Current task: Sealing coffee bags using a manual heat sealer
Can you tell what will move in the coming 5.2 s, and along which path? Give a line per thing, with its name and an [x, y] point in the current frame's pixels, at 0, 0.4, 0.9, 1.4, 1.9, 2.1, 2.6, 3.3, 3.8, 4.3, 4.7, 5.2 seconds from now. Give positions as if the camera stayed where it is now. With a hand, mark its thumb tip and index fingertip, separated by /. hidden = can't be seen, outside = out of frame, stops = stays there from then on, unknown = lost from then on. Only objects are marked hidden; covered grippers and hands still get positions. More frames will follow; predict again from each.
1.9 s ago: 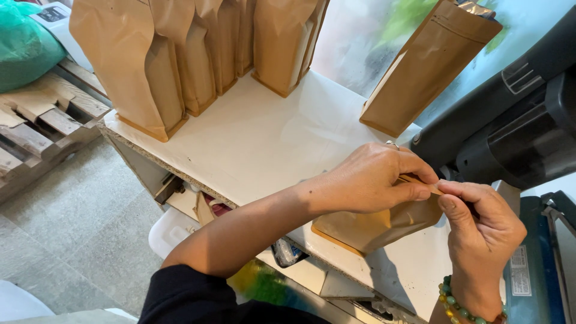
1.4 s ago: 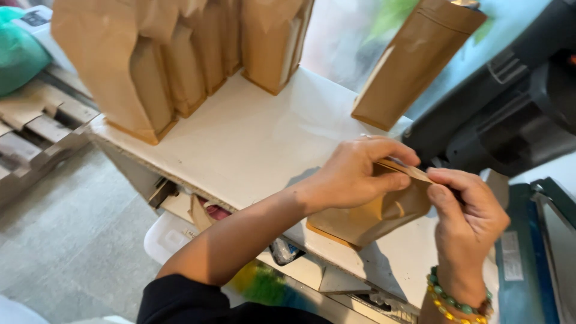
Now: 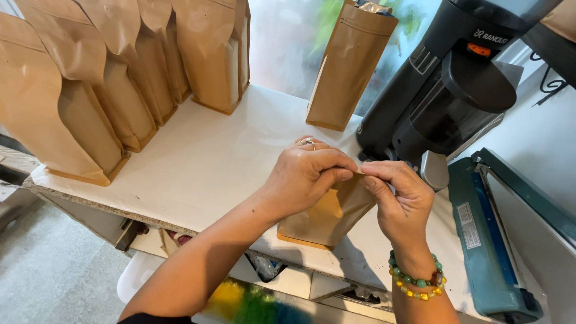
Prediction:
kraft paper coffee bag: [331, 211] [332, 209] [331, 209] [332, 208] [331, 209] [331, 209] [331, 207] [333, 200] [339, 186] [336, 188] [336, 188] [337, 194]
left hand: [353, 171]/[353, 171] [349, 171]/[347, 164] [346, 166]/[345, 160] [339, 171]/[345, 165] [340, 166]/[348, 160] [341, 164]/[348, 157] [341, 159]/[352, 152] [353, 153]/[356, 153] [332, 131]/[331, 125] [333, 129]/[334, 132] [329, 132]/[332, 137] [315, 158]/[318, 156]
right hand: [365, 174]/[365, 168] [374, 174]/[372, 167] [369, 174]/[369, 167] [368, 175]/[369, 169] [369, 170]/[369, 165] [367, 169]/[369, 164] [371, 167]/[369, 161] [352, 300]/[343, 265] [389, 270]/[364, 249] [387, 144]/[385, 138] [388, 140]/[384, 143] [370, 177]/[366, 176]

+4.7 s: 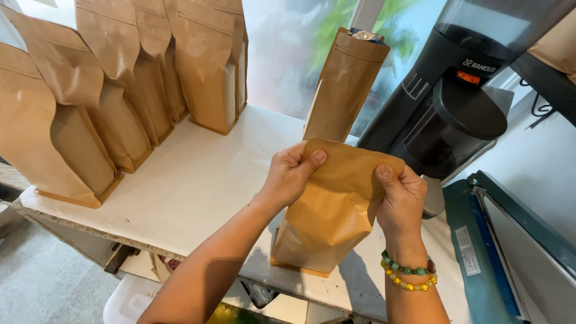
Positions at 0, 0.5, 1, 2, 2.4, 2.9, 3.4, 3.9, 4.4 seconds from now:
kraft paper coffee bag: [329, 211] [331, 217] [431, 285] [424, 262] stops
teal heat sealer lever arm: [531, 221] [531, 221] [531, 221] [531, 221] [531, 221] [549, 237] [527, 240] [521, 239] [519, 237]
left hand: [323, 155]/[326, 159] [309, 180]/[312, 177] [469, 261]/[471, 262] [473, 240]/[466, 243] [474, 242]/[470, 245] [477, 249]/[471, 254] stops
right hand: [380, 163]/[377, 166] [363, 199]/[360, 199] [457, 315]/[467, 307] [494, 287]/[477, 293] [473, 314]/[466, 304] outside [551, 284]/[556, 316] [543, 289]/[552, 321] [537, 292]/[548, 319]

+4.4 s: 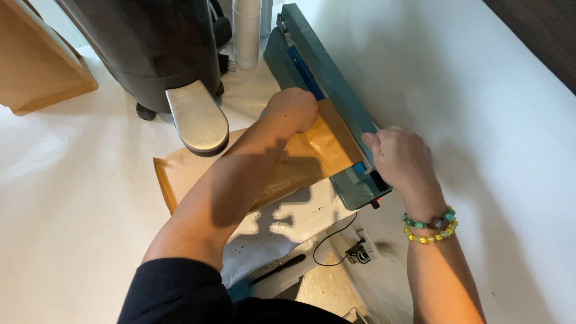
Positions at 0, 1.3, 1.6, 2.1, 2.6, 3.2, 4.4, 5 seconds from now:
kraft paper coffee bag: [265, 166] [264, 162] [264, 162] [264, 163] [265, 166] [263, 209] outside outside
teal heat sealer lever arm: [331, 79] [330, 77] [331, 79] [330, 80] [334, 86] [340, 53] stops
left hand: [306, 115]/[304, 119] [304, 116]/[304, 117] [303, 115]/[303, 117] [304, 115]/[303, 117] [303, 117]/[299, 119] [309, 153]/[306, 160] outside outside
right hand: [363, 134]/[380, 151] [357, 130]/[374, 111] [359, 130]/[372, 111] [358, 132]/[376, 115] [369, 120]/[377, 110] [370, 214]/[365, 199] outside outside

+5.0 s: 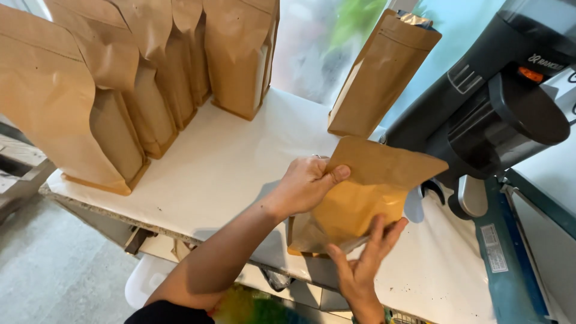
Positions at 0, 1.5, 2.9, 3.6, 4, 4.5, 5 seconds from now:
kraft paper coffee bag: [353, 202] [310, 132] [247, 102] [256, 73] [254, 74] [248, 75] [233, 77]
left hand: [342, 168]/[329, 184] [282, 213]/[243, 166] [212, 144]/[188, 122] [213, 139]/[185, 122] [214, 139]/[184, 121] [211, 141]/[182, 120] [212, 138]/[179, 119]
right hand: [331, 244]/[383, 218] [304, 185]/[304, 172] [223, 149]/[220, 137] [223, 140]/[230, 131] [226, 132]/[230, 143] [229, 133]/[230, 144] [219, 136]/[234, 121]

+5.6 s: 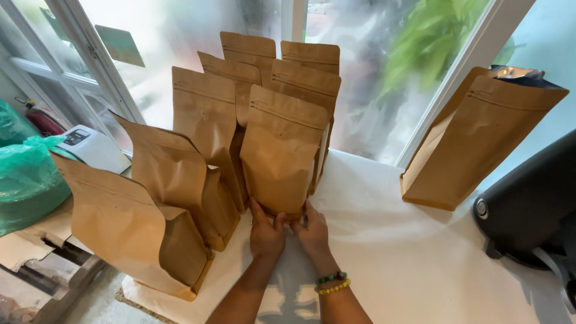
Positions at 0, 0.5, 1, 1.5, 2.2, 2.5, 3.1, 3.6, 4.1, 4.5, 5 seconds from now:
kraft paper coffee bag: [282, 151] [292, 151] [266, 191] [284, 167] stops
kraft paper coffee bag with foil lining: [472, 137] [472, 137] [472, 137] [472, 137] [467, 153] [479, 167] [498, 304] outside [489, 318] outside outside
left hand: [282, 211]/[251, 197] [294, 219]/[264, 202] [291, 264]/[278, 240] [312, 291]/[300, 251] [323, 282]/[315, 244] [323, 282]/[314, 244] [365, 275]/[363, 251] [480, 308]/[430, 276] [468, 288]/[448, 271] outside/[472, 299] [453, 306]/[432, 290]
right hand: [291, 221]/[304, 197] [299, 223]/[302, 207] [290, 231]/[292, 223] [358, 223]/[364, 209] [518, 127]/[515, 127] [514, 158]/[525, 155] outside outside outside outside outside

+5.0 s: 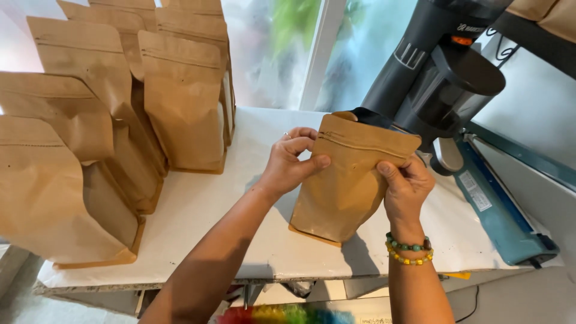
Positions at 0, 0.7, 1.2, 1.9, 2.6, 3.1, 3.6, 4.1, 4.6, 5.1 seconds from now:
kraft paper coffee bag with foil lining: [349, 180] [347, 184] [344, 180] [348, 174] [342, 182] [337, 184] [339, 186] [341, 186] [337, 182] [332, 192]
left hand: [329, 160]/[317, 156] [333, 159]/[315, 168] [338, 164]/[340, 157] [339, 175]/[343, 166] [335, 171]/[326, 154] [332, 172]/[322, 160] [337, 161]/[333, 171] [337, 182]/[332, 170] [334, 173]/[329, 166] [332, 171]/[332, 159]
right hand: [382, 161]/[390, 167] [373, 164]/[381, 162] [365, 154]/[392, 141] [336, 180]/[343, 160] [359, 190]/[378, 189] [354, 177]/[368, 173] [366, 174]/[371, 171] [358, 170]/[370, 168] [386, 163]/[381, 179] [373, 165]/[375, 171]

